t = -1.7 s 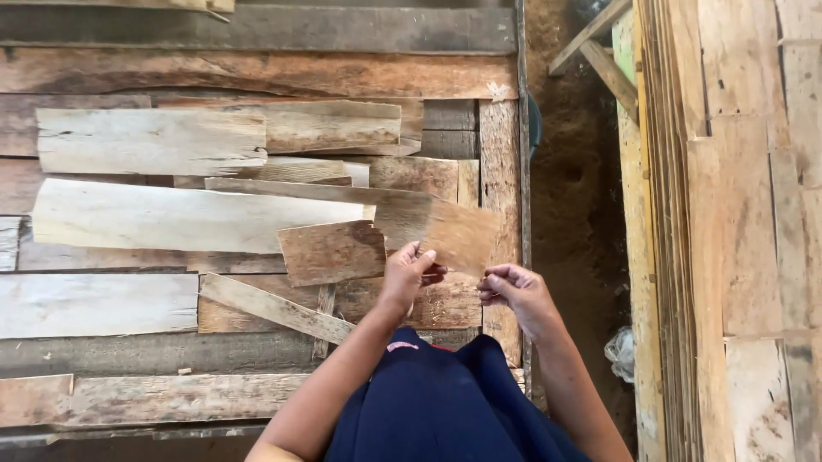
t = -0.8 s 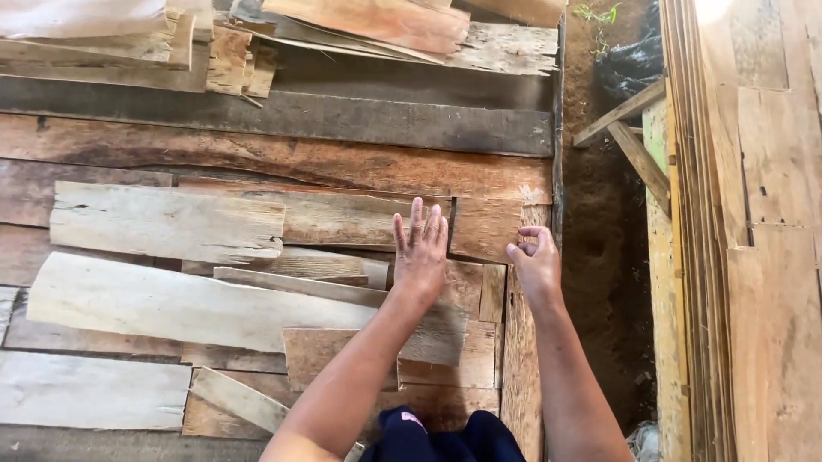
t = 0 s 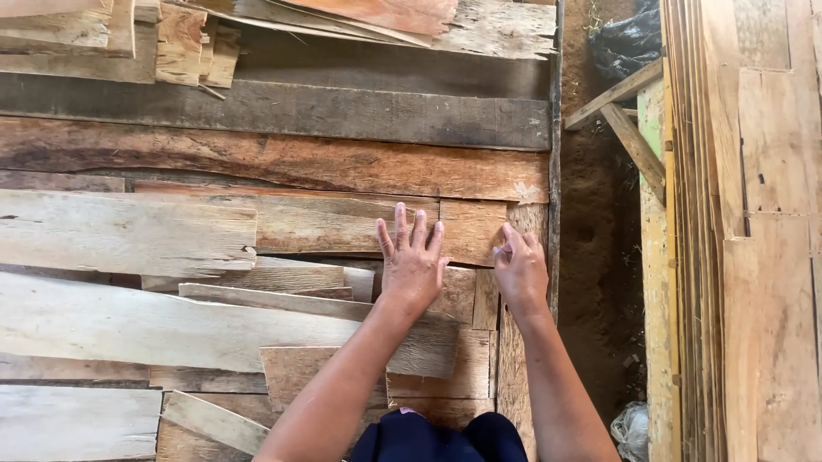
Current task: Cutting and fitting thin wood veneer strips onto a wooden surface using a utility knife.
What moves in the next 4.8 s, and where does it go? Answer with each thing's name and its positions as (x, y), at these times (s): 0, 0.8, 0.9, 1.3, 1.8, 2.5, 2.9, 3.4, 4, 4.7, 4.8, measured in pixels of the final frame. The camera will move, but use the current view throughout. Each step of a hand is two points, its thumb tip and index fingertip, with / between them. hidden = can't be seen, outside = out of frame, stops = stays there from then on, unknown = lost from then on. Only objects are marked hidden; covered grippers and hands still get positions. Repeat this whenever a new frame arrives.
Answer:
brown rectangular veneer piece: (306, 375) (306, 375) (306, 375) (306, 375) (306, 375) (320, 385) (278, 434) outside outside outside outside
narrow pale veneer strip: (221, 425) (221, 425) (221, 425) (221, 425) (221, 425) (221, 425) (221, 425) (244, 431) (250, 410) (245, 425) (243, 434)
short thin veneer offcut: outside outside outside outside outside outside outside outside (308, 407) (273, 417) (270, 421)
left hand: (445, 264)/(440, 228) (440, 263)/(440, 238) (439, 261)/(441, 242) (439, 263)/(440, 240) (438, 274)/(439, 246) (271, 445)/(245, 420) (234, 460)/(222, 447) outside (269, 454)/(289, 445) outside outside
right hand: (497, 252)/(505, 228) (498, 247)/(501, 215) (498, 248)/(501, 216) (499, 249)/(505, 212) (506, 256)/(514, 224) (374, 404)/(382, 387) outside/(351, 452) outside/(322, 452) (305, 447)/(334, 415) (307, 461)/(315, 445) outside/(308, 453)

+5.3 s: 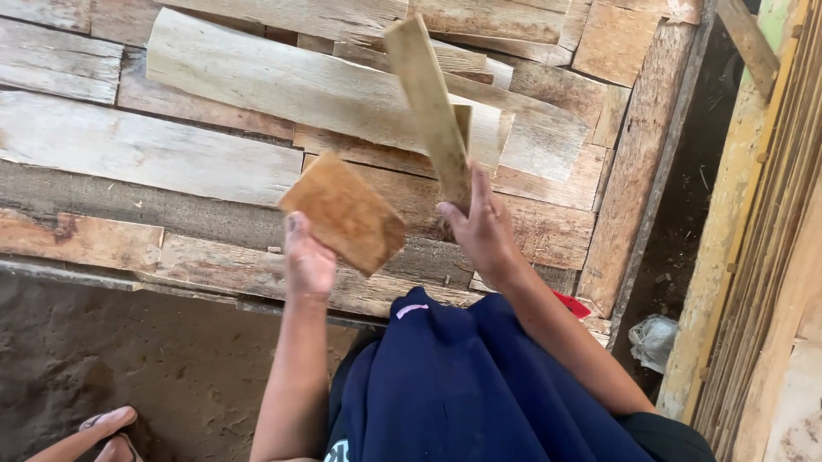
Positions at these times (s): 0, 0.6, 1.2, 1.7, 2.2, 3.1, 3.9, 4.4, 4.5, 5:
brown rectangular veneer piece: (343, 213) (428, 149) stops
narrow pale veneer strip: (430, 113) (378, 147) stops
short thin veneer offcut: (461, 139) (402, 187) (393, 182) stops
red utility knife: (569, 304) (535, 288) (523, 272) (553, 272) (545, 273) (566, 289) (579, 294) (581, 294) (574, 295) (465, 305)
bunch of small veneer scraps: hidden (496, 277) (496, 277) (484, 284) (486, 290) (533, 271) (461, 303) (458, 311) (457, 312) (442, 284)
left hand: (294, 214)/(302, 202) (377, 172)/(366, 167) (452, 275)/(461, 263) (459, 268)/(461, 268) (475, 284)/(475, 276) (505, 285)/(504, 280) (448, 277)/(459, 268) (451, 269)/(455, 260) (451, 269)/(453, 260) (412, 269)/(411, 270)
right hand: (439, 212)/(454, 167) (545, 303)/(548, 285) (511, 277)/(518, 268) (535, 281)/(546, 273) (538, 281)/(537, 271) (529, 290)/(530, 276) (572, 299)/(577, 293) (580, 297)/(583, 290) (566, 300)/(571, 291) (460, 306)/(465, 297)

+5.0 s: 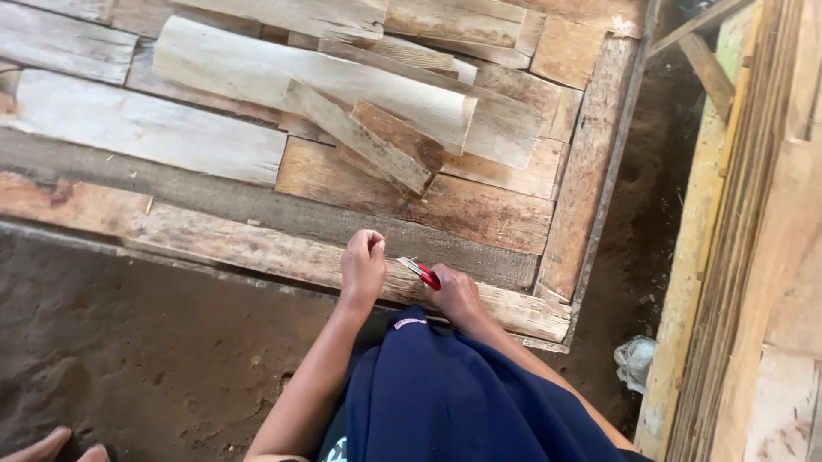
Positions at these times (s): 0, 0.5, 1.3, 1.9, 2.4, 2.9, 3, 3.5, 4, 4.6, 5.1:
brown rectangular veneer piece: (401, 136) (401, 136) (401, 136) (401, 136) (377, 142) (383, 178) (378, 177) (365, 120) hidden hidden hidden
narrow pale veneer strip: (358, 136) (358, 136) (358, 136) (353, 138) (324, 148) (342, 189) (338, 187) (327, 135) hidden hidden hidden
red utility knife: (425, 275) (592, 272) (637, 267) (441, 186) (430, 184) (472, 145) (474, 145) (543, 168) (501, 174) (512, 105) (368, 0)
long pale veneer sheet: (313, 82) (313, 82) (313, 82) (313, 82) (313, 82) (332, 96) (330, 95) (413, 45) (339, 96) (349, 129) (354, 120)
bunch of small veneer scraps: (411, 266) (584, 266) hidden hidden hidden hidden hidden hidden hidden hidden hidden
left hand: (379, 243)/(379, 244) (554, 275)/(563, 271) (590, 317)/(601, 305) (338, 185)/(347, 179) (316, 158)/(317, 158) (325, 183)/(332, 193) (324, 182)/(329, 194) (312, 127)/(324, 144) (293, 124)/(278, 123) (299, 137)/(296, 146) (334, 143)/(338, 141)
right hand: (427, 288)/(433, 280) (562, 261)/(571, 266) (622, 270)/(628, 285) (413, 181)/(436, 182) (398, 179)/(422, 183) (455, 139)/(477, 136) (455, 142)/(465, 138) (528, 153)/(538, 149) (483, 161)/(495, 159) (489, 106)/(499, 113) (366, 16)/outside

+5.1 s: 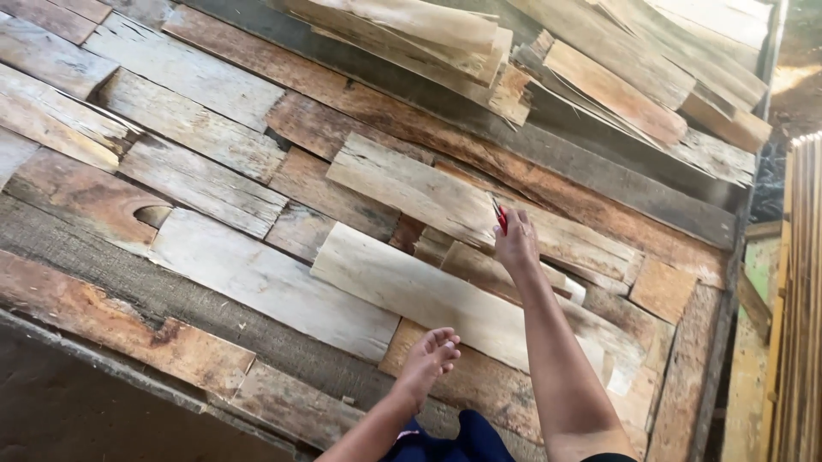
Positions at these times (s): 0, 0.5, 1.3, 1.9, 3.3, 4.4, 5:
red utility knife: (501, 217) (500, 187) (498, 374) (520, 360) (356, 289) (491, 342) (436, 385)
cracked pale veneer sheet: (414, 190) (423, 168) (416, 365) (442, 338) (401, 287) (419, 313) (376, 358)
left hand: (455, 342)/(454, 334) (452, 298)/(457, 295) (415, 371)/(418, 370) (363, 352)/(365, 332) (322, 150)/(324, 124) (335, 307)/(356, 281) (338, 346)/(341, 345)
right hand: (497, 229)/(502, 215) (491, 193)/(488, 193) (481, 387)/(481, 379) (505, 368)/(504, 353) (349, 292)/(356, 276) (473, 356)/(490, 346) (425, 395)/(432, 365)

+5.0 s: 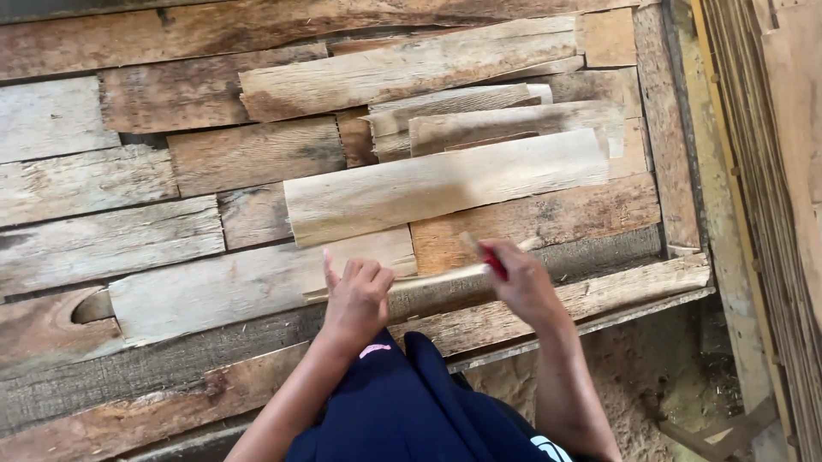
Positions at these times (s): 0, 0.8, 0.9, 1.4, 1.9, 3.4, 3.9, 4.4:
brown rectangular veneer piece: (491, 141) (491, 141) (491, 141) (491, 141) (530, 153) outside outside outside
narrow pale veneer strip: hidden hidden (472, 177) (472, 177) (449, 180) outside outside outside
short thin veneer offcut: hidden hidden hidden (428, 205) (428, 205) hidden hidden outside
red utility knife: (491, 261) (617, 212) (622, 229) (612, 207) (477, 154) outside outside outside
long pale veneer sheet: (446, 186) (462, 197) (462, 225) (453, 235) (465, 246) hidden hidden hidden
cracked pale veneer sheet: (424, 277) (421, 303) (436, 312) (419, 282) (414, 262) hidden hidden hidden
left hand: (384, 291)/(386, 289) (388, 294)/(395, 282) (397, 301)/(407, 286) (391, 267)/(398, 257) (390, 290)/(391, 254) outside outside outside
right hand: (487, 275)/(476, 247) (613, 194)/(613, 193) (618, 209)/(618, 211) (587, 213)/(605, 203) (488, 185)/(487, 151) outside outside outside

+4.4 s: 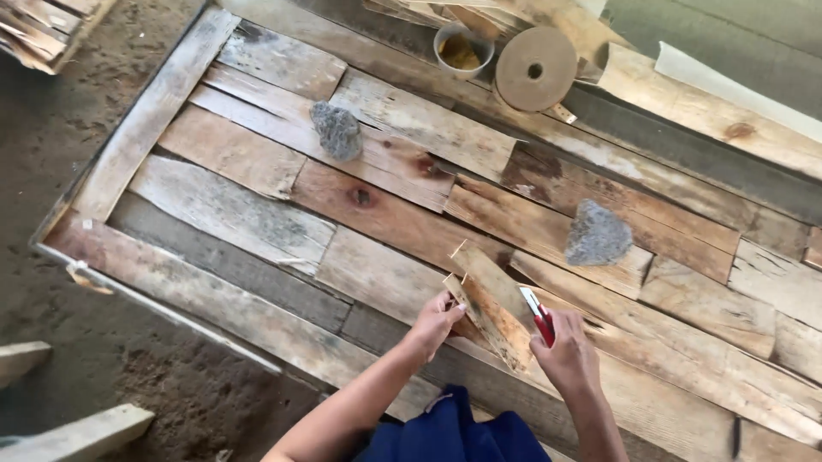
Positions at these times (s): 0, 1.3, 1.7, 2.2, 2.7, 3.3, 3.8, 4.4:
brown rectangular veneer piece: (498, 317) (467, 244) (467, 257) (467, 272) (467, 284) (466, 301) stops
narrow pale veneer strip: (498, 285) (445, 229) (445, 229) (445, 229) (461, 284) (468, 238) (476, 114) (459, 107)
short thin veneer offcut: (475, 316) hidden hidden hidden (440, 317) (440, 317) (440, 317) hidden
red utility knife: (541, 318) (505, 144) (479, 122) (514, 197) (495, 329) (520, 292) (520, 149) (496, 135)
left hand: (465, 305)/(471, 296) (436, 143)/(447, 121) (429, 155)/(446, 124) (441, 142)/(444, 119) (413, 277)/(422, 256) (427, 225)/(424, 201) (430, 136)/(429, 112) (432, 130)/(429, 107)
right hand: (536, 336)/(546, 310) (500, 152)/(508, 145) (468, 119)/(470, 117) (504, 199)/(512, 193) (489, 339)/(501, 317) (505, 301)/(520, 278) (508, 165)/(518, 142) (484, 146)/(494, 134)

